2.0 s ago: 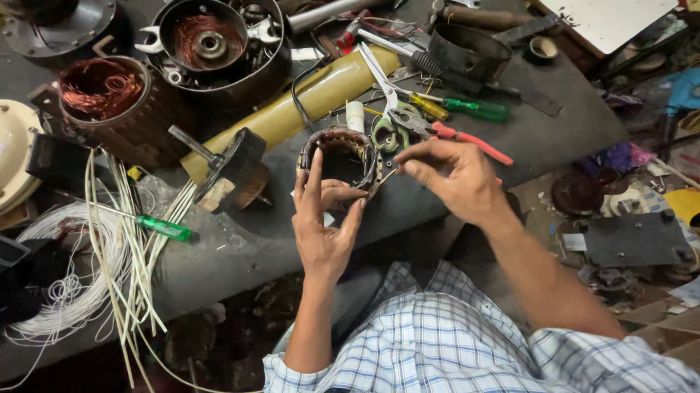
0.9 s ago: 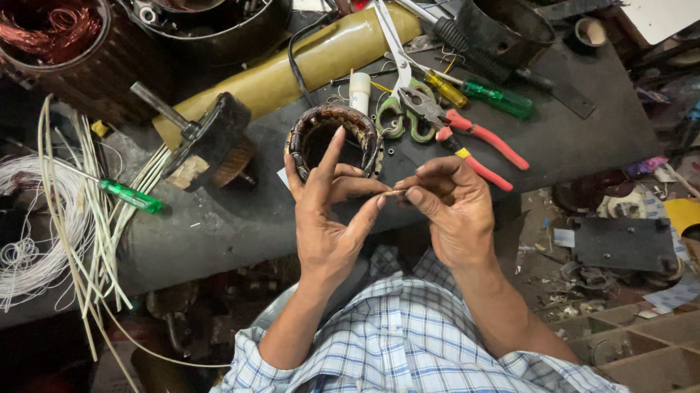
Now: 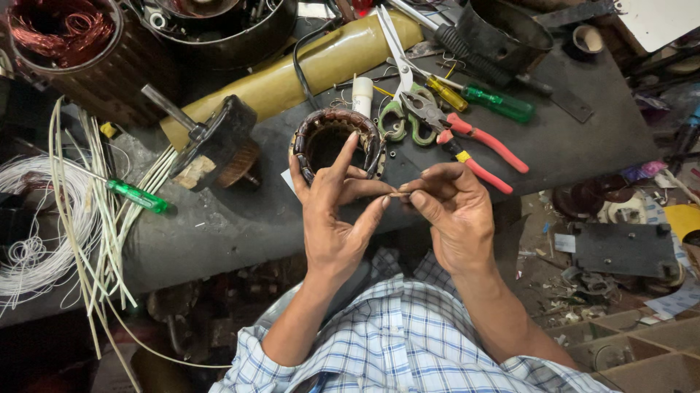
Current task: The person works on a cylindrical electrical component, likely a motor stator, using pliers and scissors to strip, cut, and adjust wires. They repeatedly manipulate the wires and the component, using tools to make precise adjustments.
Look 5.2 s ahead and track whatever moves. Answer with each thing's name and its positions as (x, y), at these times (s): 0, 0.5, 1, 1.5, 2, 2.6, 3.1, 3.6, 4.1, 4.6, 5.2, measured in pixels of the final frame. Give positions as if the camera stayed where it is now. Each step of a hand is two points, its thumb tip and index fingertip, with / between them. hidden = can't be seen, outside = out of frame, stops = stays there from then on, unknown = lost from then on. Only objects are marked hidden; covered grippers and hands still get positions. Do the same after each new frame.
left hand: (390, 199)/(354, 133) (381, 206)/(351, 136) (383, 207)/(349, 137) (382, 207)/(350, 139) (381, 203)/(348, 138) (377, 199)/(341, 137) (380, 204)/(337, 135) (383, 198)/(333, 131) (384, 201)/(332, 131) (383, 204)/(338, 138) (386, 211)/(347, 146)
right hand: (418, 196)/(429, 175) (420, 190)/(428, 175) (394, 202)/(398, 183) (391, 199)/(394, 187) (410, 185)/(400, 183) (416, 179)/(398, 184) (417, 177)/(412, 182) (420, 174)/(407, 183) (399, 188)/(408, 178) (451, 165)/(456, 142) (461, 172)/(473, 134)

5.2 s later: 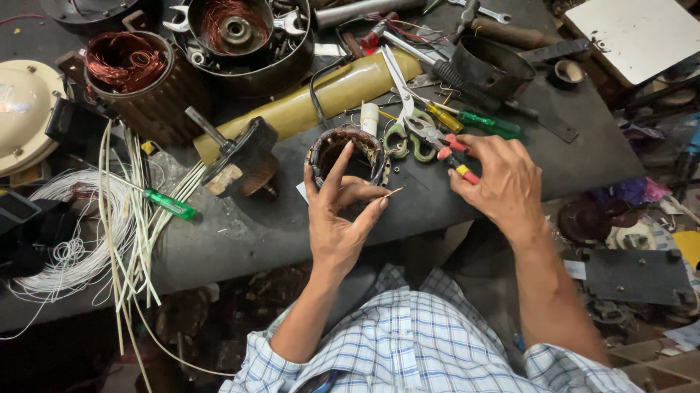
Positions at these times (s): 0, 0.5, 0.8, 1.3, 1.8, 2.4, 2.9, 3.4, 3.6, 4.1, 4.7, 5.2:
red-handled pliers: (451, 147) (488, 187) (463, 245) (428, 250) (422, 251) (424, 247) (459, 207) (447, 198) (447, 198) (437, 202) stops
short thin wire piece: (392, 193) (390, 196) (392, 201) (392, 202) (395, 198) (393, 202) (381, 204) stops
left hand: (388, 202)/(353, 145) (383, 204)/(349, 150) (385, 204)/(350, 155) (385, 205)/(351, 158) (385, 204)/(348, 159) (381, 208)/(341, 156) (375, 208)/(333, 146) (376, 209)/(332, 147) (375, 211)/(335, 148) (374, 210)/(333, 147) stops
right hand: (454, 174)/(462, 140) (485, 226)/(477, 199) (465, 282)/(457, 255) (433, 288)/(422, 257) (423, 283)/(414, 271) (427, 282)/(419, 257) (490, 227)/(474, 206) (484, 210)/(458, 186) (472, 209)/(461, 191) (470, 213)/(448, 191) (460, 208)/(445, 187) (467, 212)/(448, 193)

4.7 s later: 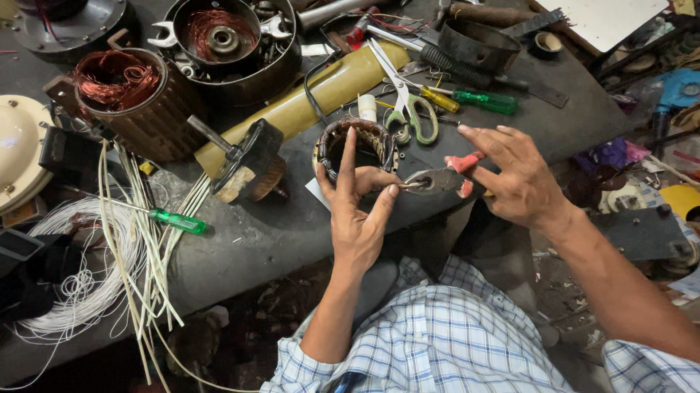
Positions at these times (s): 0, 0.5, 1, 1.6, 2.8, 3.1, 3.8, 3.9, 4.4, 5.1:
red-handled pliers: (454, 177) (454, 178) (454, 168) (465, 170) (460, 169) (460, 172) (457, 220) (464, 213) (465, 229) (447, 229)
left hand: (399, 188)/(351, 133) (399, 186)/(355, 134) (400, 186)/(360, 132) (400, 186)/(360, 133) (400, 185)/(360, 133) (397, 185)/(359, 134) (401, 189)/(361, 134) (401, 189)/(362, 135) (403, 193)/(366, 139) (403, 193)/(368, 139)
right hand: (475, 180)/(459, 162) (481, 184)/(460, 168) (481, 173)/(472, 163) (492, 174)/(468, 154) (483, 172)/(461, 156) (493, 180)/(465, 163) (460, 263)/(447, 222) (463, 251)/(450, 213) (467, 271)/(454, 232) (449, 255)/(434, 239)

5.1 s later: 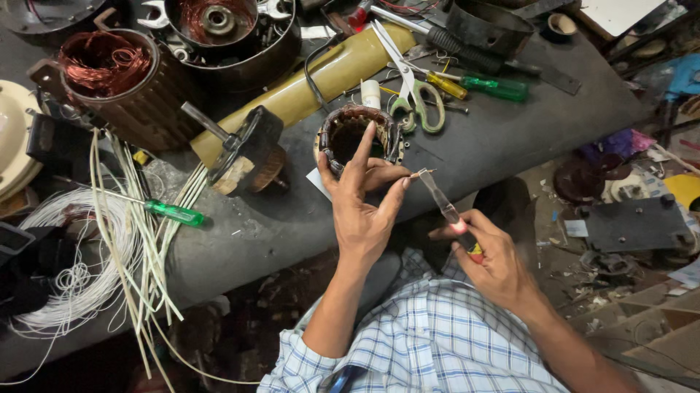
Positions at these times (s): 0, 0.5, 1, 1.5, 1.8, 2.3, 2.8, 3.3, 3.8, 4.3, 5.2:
red-handled pliers: (452, 218) (446, 215) (453, 209) (466, 166) (452, 125) (446, 95) (496, 99) stops
short thin wire piece: (418, 174) (419, 174) (410, 176) (404, 174) (401, 178) (400, 177) (403, 172) (411, 161) (453, 154) (454, 162) (390, 169)
left hand: (409, 182)/(373, 126) (410, 182)/(369, 125) (407, 181)/(369, 125) (400, 185)/(374, 124) (390, 186)/(376, 126) (387, 186)/(375, 124) (383, 179)/(381, 125) (389, 167)/(384, 120) (459, 158)/(422, 94) (460, 161)/(422, 108) (384, 168)/(346, 123)
right hand: (453, 244)/(438, 229) (456, 244)/(434, 220) (453, 239)/(438, 217) (476, 198)/(469, 167) (477, 150)/(474, 135) (461, 130)/(462, 104) (440, 130)/(438, 111) (432, 135)/(435, 123) (462, 161)/(447, 158) (460, 165)/(450, 162) (436, 131)/(409, 109)

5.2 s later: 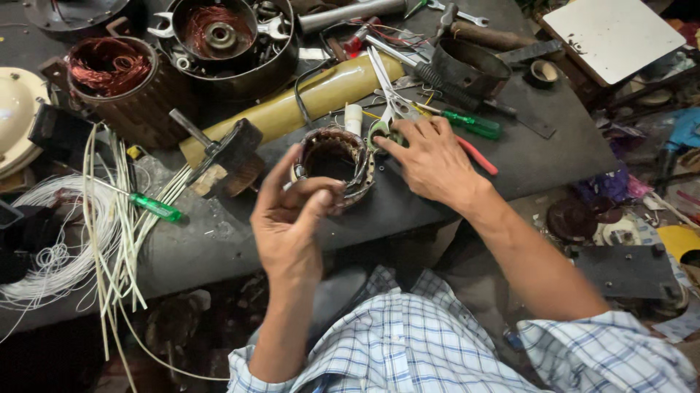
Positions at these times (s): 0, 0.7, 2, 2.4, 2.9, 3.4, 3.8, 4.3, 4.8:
green-handled scissors: (388, 112) (404, 119) (413, 217) (424, 214) (441, 212) (475, 220) (461, 225) (462, 217) (496, 190)
short thin wire piece: (334, 195) (309, 193) (365, 209) (389, 217) (416, 218) (430, 221) (432, 222) (434, 222) (433, 215)
left hand: (326, 194)/(296, 148) (301, 194)/(274, 157) (364, 216)/(326, 158) (385, 222)/(323, 163) (414, 224)/(338, 165) (428, 225)/(370, 164) (435, 226)/(381, 165) (439, 223)/(380, 157) (433, 216)/(386, 157)
right hand: (403, 161)/(378, 138) (436, 144)/(425, 128) (416, 255)/(425, 208) (445, 235)/(437, 200) (478, 234)/(461, 196) (472, 266)/(481, 206) (466, 257)/(472, 208) (492, 224)/(479, 198) (485, 222)/(507, 181)

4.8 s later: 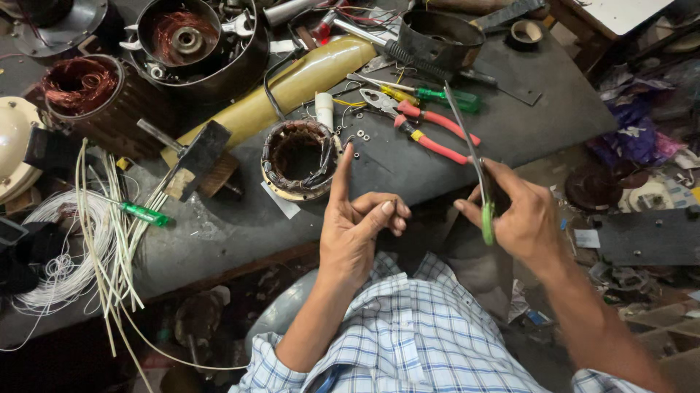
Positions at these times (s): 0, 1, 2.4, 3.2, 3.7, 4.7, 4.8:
green-handled scissors: (478, 169) (474, 182) (448, 171) (439, 123) (411, 143) (349, 204) (347, 202)
short thin wire piece: (395, 203) (392, 212) (402, 216) hidden hidden hidden hidden
left hand: (390, 205)/(347, 149) (387, 215)/(371, 172) (398, 219)/(384, 185) (282, 137)/(261, 92) (328, 190)/(308, 147) (319, 190)/(262, 145) (318, 190)/(266, 148)
right hand: (459, 205)/(479, 160) (460, 221)/(477, 178) (414, 222)/(424, 180) (446, 170)/(461, 109) (417, 200)/(426, 137) (348, 253)/(353, 194) (347, 248)/(348, 190)

